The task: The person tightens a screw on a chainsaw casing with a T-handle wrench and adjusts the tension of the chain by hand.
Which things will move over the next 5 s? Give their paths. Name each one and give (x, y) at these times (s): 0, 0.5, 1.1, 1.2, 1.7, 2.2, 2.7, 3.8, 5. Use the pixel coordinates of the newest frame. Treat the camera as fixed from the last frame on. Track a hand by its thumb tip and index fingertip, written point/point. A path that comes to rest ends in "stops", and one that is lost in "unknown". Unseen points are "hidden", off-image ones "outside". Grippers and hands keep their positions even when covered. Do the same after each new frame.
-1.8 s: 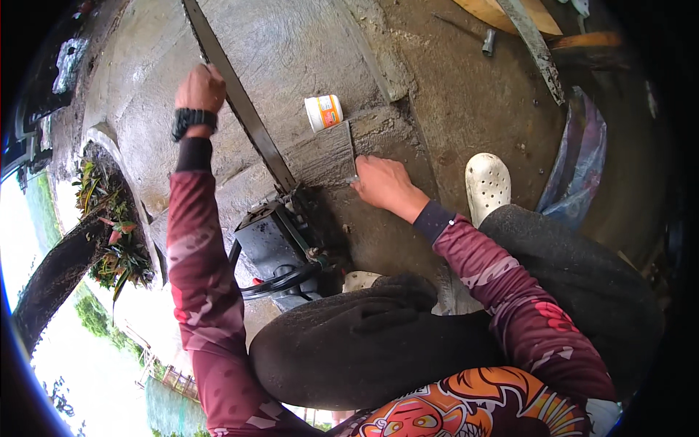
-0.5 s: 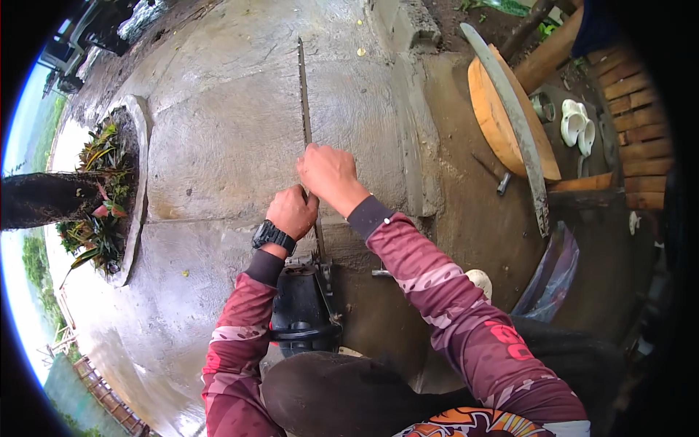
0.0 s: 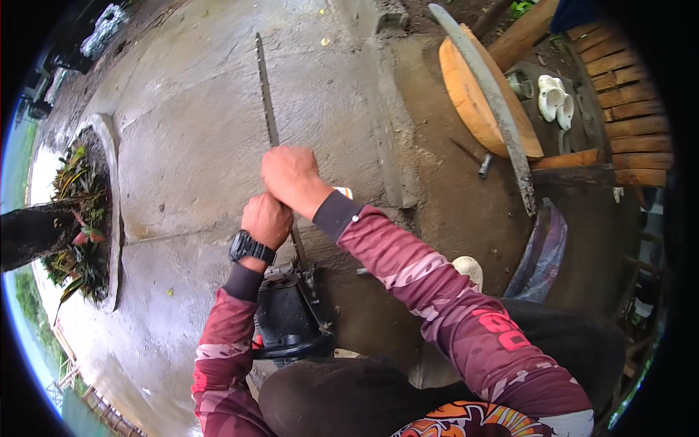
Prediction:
silver T-handle wrench: (364, 270) (364, 270) (364, 270) (364, 270) (364, 270) (364, 270) (364, 270) (356, 251) (315, 281)
left hand: (283, 200)/(278, 206) (272, 142)/(266, 150) (292, 210)/(277, 218) (288, 213)/(279, 219) (286, 216)/(277, 219) (277, 184)/(271, 187) (270, 116)/(238, 135) (267, 159)/(245, 179) (277, 176)/(259, 190)
right hand: (271, 169)/(274, 171) (262, 111)/(265, 114) (271, 186)/(293, 191) (271, 194)/(289, 197) (273, 192)/(288, 196) (272, 166)/(277, 166) (302, 129)/(323, 136) (337, 268)/(340, 273) (320, 273)/(320, 263)

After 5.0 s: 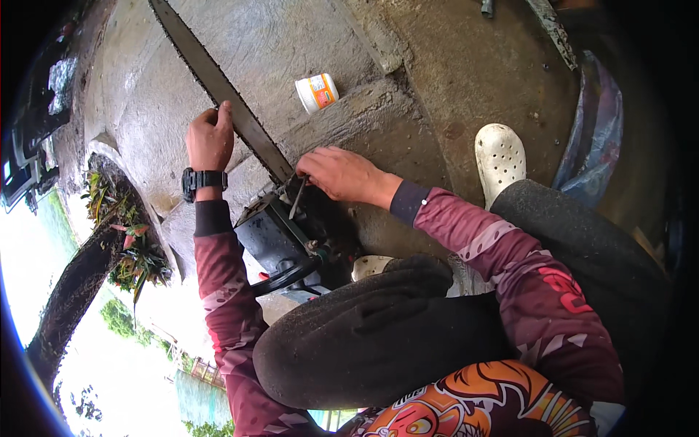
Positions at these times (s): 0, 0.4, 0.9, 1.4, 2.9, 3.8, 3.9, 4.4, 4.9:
chainsaw with dark body: (284, 219) (279, 220) (283, 218) (287, 222) (282, 219) (280, 220) (289, 216) (294, 180) (301, 203)
silver T-handle wrench: (299, 194) (291, 196) (292, 196) (289, 178) (295, 168) (290, 157) (297, 156) (340, 119) (394, 79)
left hand: (225, 101)/(219, 122) (213, 90)/(203, 102) (210, 96)/(210, 94) (218, 94)/(215, 96) (323, 122)/(298, 129) (328, 121)/(297, 130) (333, 120)/(305, 126) (328, 111)/(301, 107) (330, 94)/(304, 98)
right hand: (310, 181)/(305, 172) (300, 190)/(301, 176) (299, 197)/(302, 180) (293, 185)/(308, 176) (296, 171)/(307, 177) (293, 159)/(303, 168) (298, 160)/(306, 166) (295, 145)/(303, 147) (299, 149)/(311, 148)

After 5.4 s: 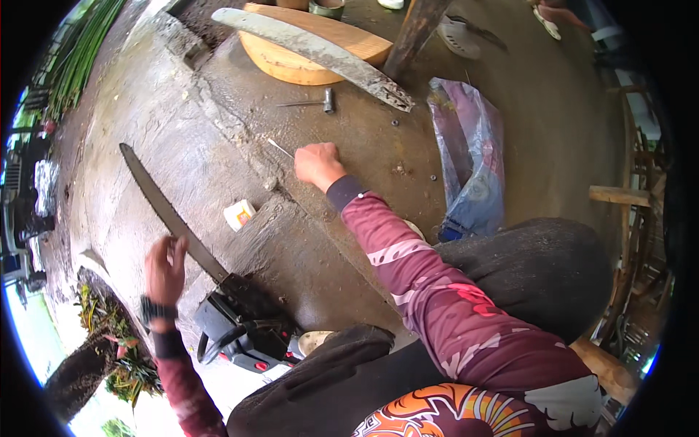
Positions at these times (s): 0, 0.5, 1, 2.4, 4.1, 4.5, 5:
silver T-handle wrench: (291, 155) (313, 161) stops
small metal nut: (433, 177) hidden hidden (385, 169) (238, 281) stops
left hand: (181, 241)/(175, 247) (214, 289)/(207, 289) (184, 308)/(187, 308) (186, 326)/(195, 330) (190, 320)/(203, 330) stops
right hand: (294, 164)/(303, 164) (320, 101)/(322, 97) (296, 103)/(297, 97) (398, 166)/(394, 157) (242, 287)/(245, 284) stops

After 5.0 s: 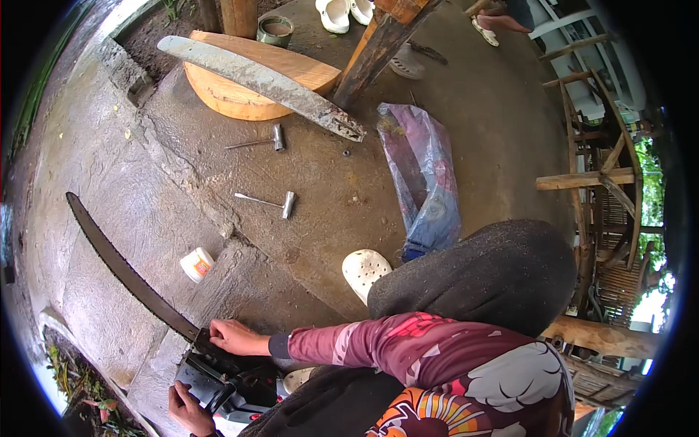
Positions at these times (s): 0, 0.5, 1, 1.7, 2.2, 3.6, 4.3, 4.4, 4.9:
chainsaw with dark body: (214, 367) (217, 360) (207, 353) (207, 349) (215, 360) (213, 363) hidden hidden hidden
left hand: (174, 380)/(189, 390) (183, 381)/(187, 382) (190, 389)/(176, 380) (193, 385)/(176, 375) (184, 384)/(180, 382) (187, 387)/(180, 382) (177, 377)/(184, 383) (169, 377)/(179, 383) (170, 362)/(177, 367)
right hand: (211, 337)/(216, 332) (218, 334)/(218, 329) (208, 334)/(214, 329) (210, 332)/(215, 327) (211, 332)/(215, 326) (217, 338)/(217, 332) (209, 334)/(210, 330) (200, 337)/(203, 336) (197, 337)/(199, 338)

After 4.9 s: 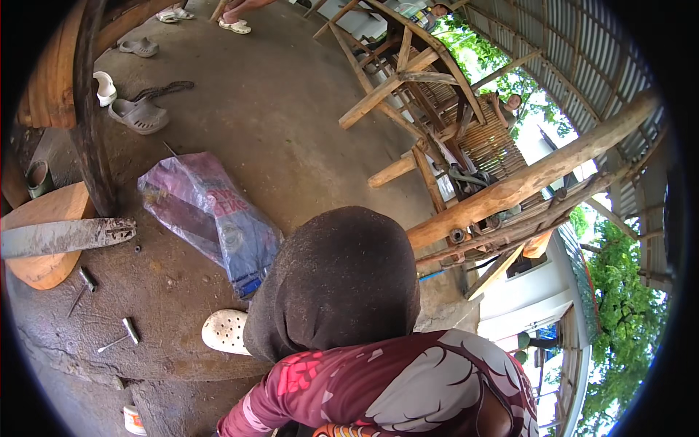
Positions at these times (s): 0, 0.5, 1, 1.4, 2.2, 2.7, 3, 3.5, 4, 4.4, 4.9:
small metal nut: (137, 248) (137, 248) (137, 248) (137, 248) (136, 252) (119, 314) outside outside outside outside hidden
right hand: outside outside outside (157, 417)/(150, 409) (137, 254)/(138, 245) (121, 312)/(120, 301) outside outside outside stops

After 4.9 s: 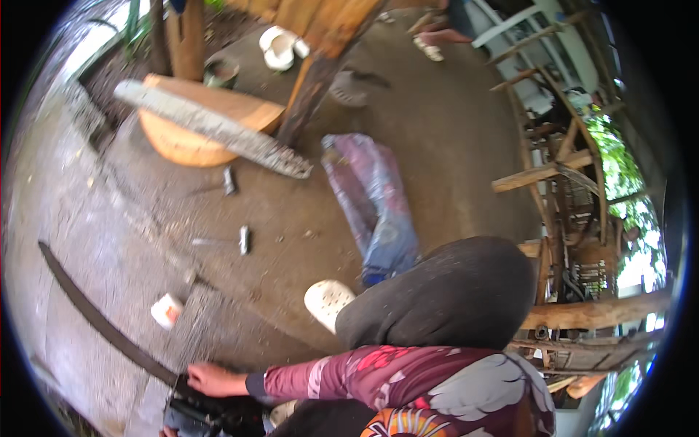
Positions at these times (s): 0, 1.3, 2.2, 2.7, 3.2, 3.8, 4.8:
chainsaw with dark body: (197, 405) (189, 388) (190, 389) (190, 389) (185, 339) (200, 400) (194, 403)
silver T-handle wrench: (227, 241) (227, 241) (227, 241) (227, 241) (227, 241) (227, 241) (179, 313)
left hand: (173, 428)/(175, 426) (175, 423)/(170, 421) (158, 420)/(157, 422) (175, 429)/(180, 433) (175, 417)/(177, 419) (170, 422)/(186, 431) (167, 426)/(181, 431)
right hand: (192, 376)/(197, 371) (193, 377)/(198, 371) (184, 377)/(188, 375) (194, 379)/(196, 372) (200, 366)/(199, 358) (200, 377)/(205, 372) (193, 320)/(192, 321)

